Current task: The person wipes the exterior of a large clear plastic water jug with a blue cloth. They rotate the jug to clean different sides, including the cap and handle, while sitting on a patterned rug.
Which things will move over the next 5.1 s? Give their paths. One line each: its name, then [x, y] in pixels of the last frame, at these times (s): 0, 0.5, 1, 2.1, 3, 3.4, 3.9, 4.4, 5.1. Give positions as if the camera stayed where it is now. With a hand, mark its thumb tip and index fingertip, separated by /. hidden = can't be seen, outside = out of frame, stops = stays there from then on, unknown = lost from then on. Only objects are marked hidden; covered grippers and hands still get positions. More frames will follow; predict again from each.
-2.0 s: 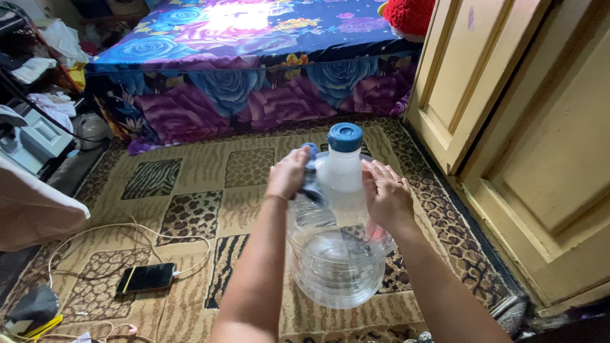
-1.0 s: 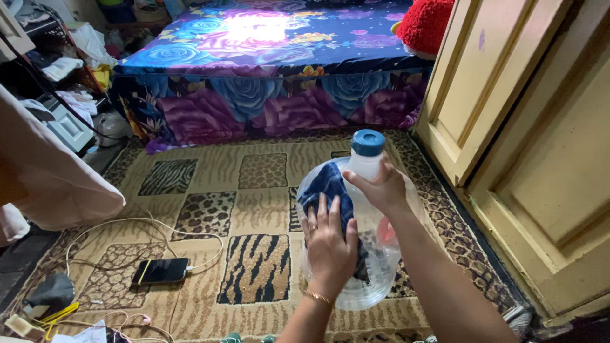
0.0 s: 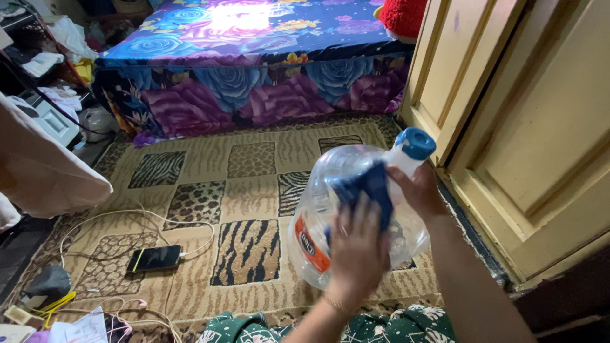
large clear plastic water jug: [360, 212] [379, 204] [371, 197] [337, 201] [346, 199] [346, 193] [352, 194] [348, 192] [344, 191]
blue cloth: [364, 198] [348, 164] [342, 212] [347, 191] [315, 171] [327, 164] [323, 158] [329, 158] [336, 181]
left hand: [386, 233]/[371, 204] [347, 150]/[345, 141] [349, 219]/[328, 198] [363, 218]/[349, 196] [326, 188]/[316, 171] [341, 177]/[327, 162] [339, 168]/[327, 155] [340, 165]/[326, 153] [355, 209]/[334, 185]
right hand: [390, 170]/[396, 155] [418, 158]/[420, 147] [413, 148]/[420, 136] [343, 154]/[353, 140] [346, 148]/[359, 135] [344, 145]/[363, 133] [347, 145]/[370, 134] [346, 143]/[370, 132] [343, 151]/[366, 134]

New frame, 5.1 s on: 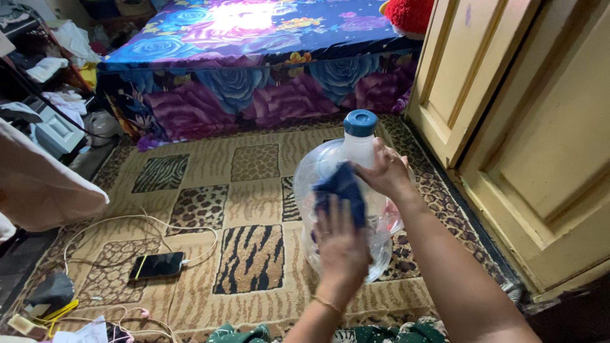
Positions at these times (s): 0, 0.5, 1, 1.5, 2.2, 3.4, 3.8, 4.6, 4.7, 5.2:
blue cloth: [339, 195] [322, 153] [305, 220] [323, 157] [305, 212] [359, 207] [311, 164] [322, 164] [319, 161] [299, 208]
left hand: [360, 226]/[337, 200] [320, 138]/[320, 144] [309, 212]/[303, 203] [327, 143]/[327, 148] [310, 205]/[303, 197] [377, 231]/[358, 205] [310, 155]/[313, 156] [337, 168]/[326, 161] [324, 155]/[322, 159] [297, 189]/[298, 194]

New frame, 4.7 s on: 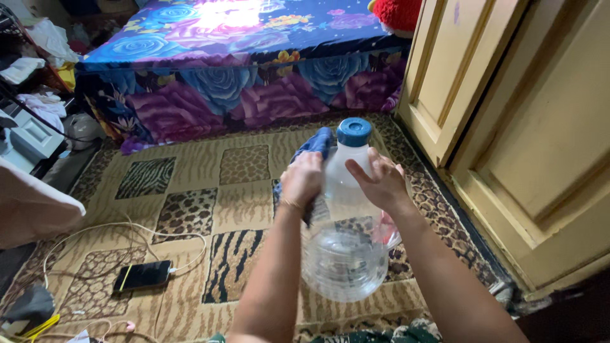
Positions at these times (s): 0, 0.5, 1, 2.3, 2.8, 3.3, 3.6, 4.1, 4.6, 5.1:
large clear plastic water jug: [348, 217] [346, 216] [348, 218] [356, 223] [356, 207] [356, 209] [360, 210] [348, 203] [330, 232] [321, 254]
blue cloth: [311, 164] [291, 213] [311, 161] [337, 204] [399, 179] [403, 177] [382, 207] [384, 168] [333, 189] [342, 199]
left hand: [315, 158]/[313, 161] [289, 194]/[290, 199] [315, 155]/[311, 158] [324, 184]/[314, 170] [343, 195]/[321, 172] [344, 195]/[319, 174] [382, 159]/[339, 136] [357, 173]/[335, 160] [322, 225]/[302, 204] [302, 266]/[275, 235]
right hand: [347, 163]/[367, 152] [348, 162]/[365, 151] [354, 161]/[372, 148] [336, 229]/[340, 200] [394, 157]/[388, 146] [407, 173]/[402, 159] [388, 230]/[384, 209] [387, 163]/[382, 148] [331, 206]/[329, 183] [327, 181]/[325, 170]

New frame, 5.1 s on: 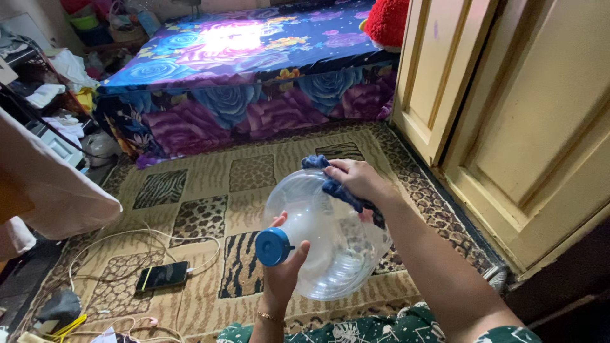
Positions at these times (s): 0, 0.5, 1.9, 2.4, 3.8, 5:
large clear plastic water jug: [324, 233] [320, 234] [333, 236] [339, 238] stops
blue cloth: [340, 189] [332, 191] [314, 188] [311, 208] [333, 209] [362, 192]
left hand: [308, 244]/[284, 218] [295, 246]/[279, 221] [253, 241]/[257, 244] [291, 220]/[280, 206] [307, 222]/[295, 208] [309, 217]/[292, 204]
right hand: [327, 172]/[325, 165] [323, 177]/[320, 167] [308, 203]/[311, 191] [315, 238]/[312, 216] [336, 233]/[334, 217] [354, 186]/[361, 189]

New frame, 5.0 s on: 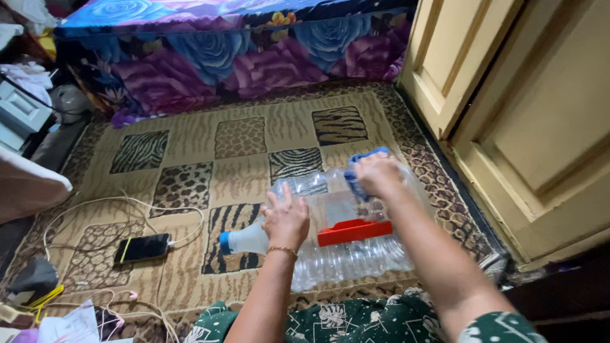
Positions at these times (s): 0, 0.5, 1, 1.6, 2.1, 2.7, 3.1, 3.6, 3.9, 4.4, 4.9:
blue cloth: [364, 171] [339, 194] [322, 186] [309, 204] [334, 178] [398, 204] [361, 182] [342, 189] [359, 191] [298, 187] [390, 180]
left hand: [302, 200]/[283, 184] [298, 195]/[284, 181] [296, 196]/[280, 185] [281, 201]/[260, 188] [298, 211]/[284, 196] [299, 201]/[289, 186] [300, 214]/[290, 197] [300, 211]/[289, 195] [303, 218]/[292, 200] [298, 213]/[269, 199] [302, 212]/[282, 197]
right hand: [356, 165]/[363, 167] [341, 218]/[340, 210] [317, 175]/[316, 167] [303, 220]/[300, 199] [330, 166]/[334, 168] [401, 228]/[396, 211] [345, 169]/[352, 173] [332, 217]/[331, 190] [351, 192]/[350, 178] [285, 196]/[289, 184] [379, 179]/[380, 173]

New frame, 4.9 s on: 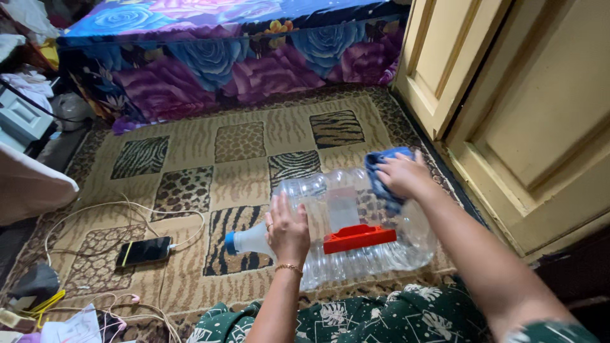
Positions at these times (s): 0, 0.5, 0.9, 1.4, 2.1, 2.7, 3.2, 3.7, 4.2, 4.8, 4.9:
large clear plastic water jug: [341, 229] [347, 221] [332, 197] [328, 214] [337, 220] [340, 213] [341, 222] [338, 219] [333, 221] [332, 212] [334, 214]
blue cloth: [387, 174] [405, 181] [400, 179] [364, 185] [301, 187] [290, 196] [300, 186] [339, 199] [347, 175] [381, 196] [385, 208]
left hand: [303, 206]/[283, 192] [304, 184]/[282, 186] [302, 195]/[266, 180] [310, 238]/[263, 204] [320, 269]/[270, 230] [318, 266]/[269, 221] [298, 215]/[280, 196] [300, 190]/[283, 178] [304, 193]/[286, 180] [303, 179]/[293, 167] [304, 180]/[294, 168]
right hand: [377, 174]/[377, 168] [397, 176]/[409, 161] [391, 184]/[407, 162] [351, 212]/[354, 178] [287, 184]/[299, 183] [295, 212]/[293, 195] [292, 178]/[297, 180] [350, 227]/[345, 209] [341, 167]/[346, 167] [386, 215]/[388, 206] [393, 235]/[392, 224]

